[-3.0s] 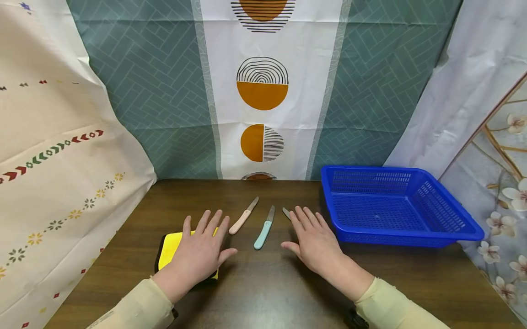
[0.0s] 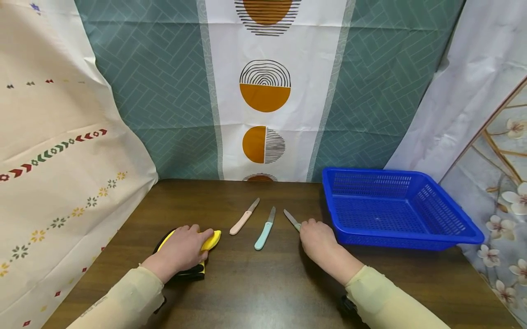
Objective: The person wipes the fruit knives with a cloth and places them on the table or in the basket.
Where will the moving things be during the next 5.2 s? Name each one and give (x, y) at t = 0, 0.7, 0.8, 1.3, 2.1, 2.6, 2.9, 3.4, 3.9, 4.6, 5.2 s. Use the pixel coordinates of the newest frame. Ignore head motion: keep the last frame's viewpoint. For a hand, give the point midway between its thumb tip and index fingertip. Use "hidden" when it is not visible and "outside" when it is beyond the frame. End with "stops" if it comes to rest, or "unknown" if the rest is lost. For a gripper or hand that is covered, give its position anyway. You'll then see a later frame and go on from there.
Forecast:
yellow cloth with black edging: (186, 250) (183, 243) (185, 241) (213, 225) (241, 209) (254, 207) (252, 206) (252, 207) (256, 214) (249, 211) (238, 206)
green-handled fruit knife: (299, 227) (299, 227) (298, 225) (291, 216) (290, 198) (294, 198) (291, 195) (291, 194) (288, 201) stops
left hand: (205, 247) (204, 237) (206, 233) (231, 213) (260, 201) (271, 198) (269, 196) (267, 195) (274, 204) (266, 200) (254, 192)
right hand: (304, 237) (307, 240) (306, 239) (299, 226) (295, 206) (297, 205) (296, 204) (295, 202) (291, 207) stops

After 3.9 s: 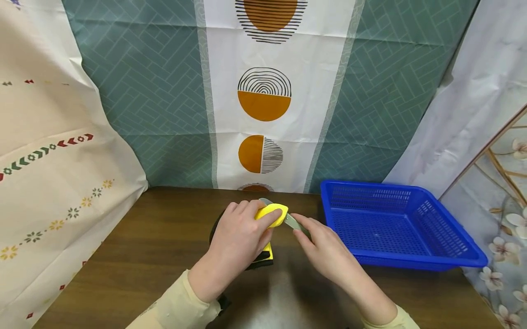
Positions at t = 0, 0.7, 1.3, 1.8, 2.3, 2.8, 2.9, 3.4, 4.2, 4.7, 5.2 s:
yellow cloth with black edging: (254, 234) (246, 229) (234, 223) (227, 219) (252, 232) (254, 236) (254, 236) (253, 235) (243, 228) (234, 223) (226, 220)
left hand: (272, 220) (264, 215) (251, 206) (246, 202) (270, 217) (273, 222) (273, 222) (271, 221) (262, 212) (253, 206) (244, 202)

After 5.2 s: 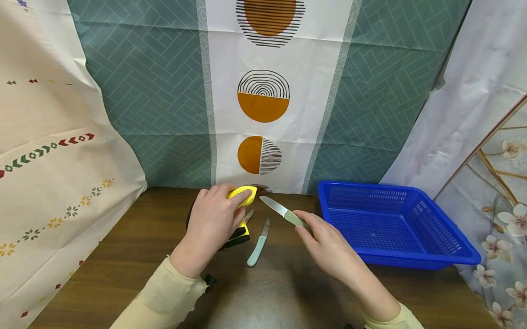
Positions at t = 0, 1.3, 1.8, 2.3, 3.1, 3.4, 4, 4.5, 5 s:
yellow cloth with black edging: (226, 218) (228, 217) (230, 217) (238, 222) (255, 235) (255, 235) (250, 232) (242, 226) (232, 221)
left hand: (243, 200) (247, 200) (248, 200) (257, 205) (274, 221) (274, 221) (269, 218) (261, 211) (250, 203)

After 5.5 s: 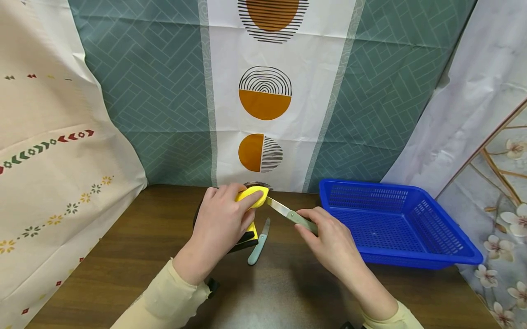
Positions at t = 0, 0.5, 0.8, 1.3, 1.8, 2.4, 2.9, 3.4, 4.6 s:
yellow cloth with black edging: (236, 218) (253, 231) (256, 234) (252, 231) (246, 225) (236, 221) (231, 218) (237, 220) (253, 233)
left hand: (254, 201) (273, 216) (275, 219) (270, 217) (265, 210) (254, 202) (250, 200) (255, 203) (273, 219)

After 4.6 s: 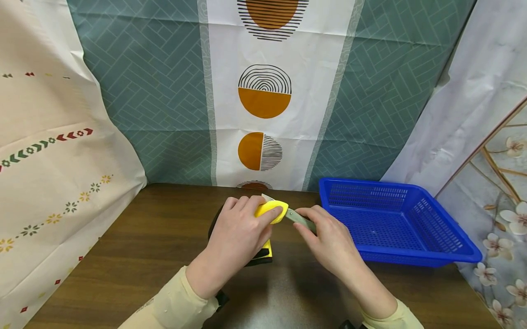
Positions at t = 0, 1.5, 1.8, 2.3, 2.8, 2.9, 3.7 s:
yellow cloth with black edging: (253, 231) (234, 219) (231, 218) (229, 217) (228, 219) (228, 220) (230, 230)
green-handled fruit knife: (291, 215) (291, 214) (290, 213) (296, 209) (306, 204) (310, 205) (345, 207)
left hand: (272, 217) (252, 201) (250, 200) (249, 199) (249, 202) (248, 204) (250, 213)
right hand: (292, 221) (291, 220) (291, 220) (296, 216) (309, 212) (314, 212) (343, 209)

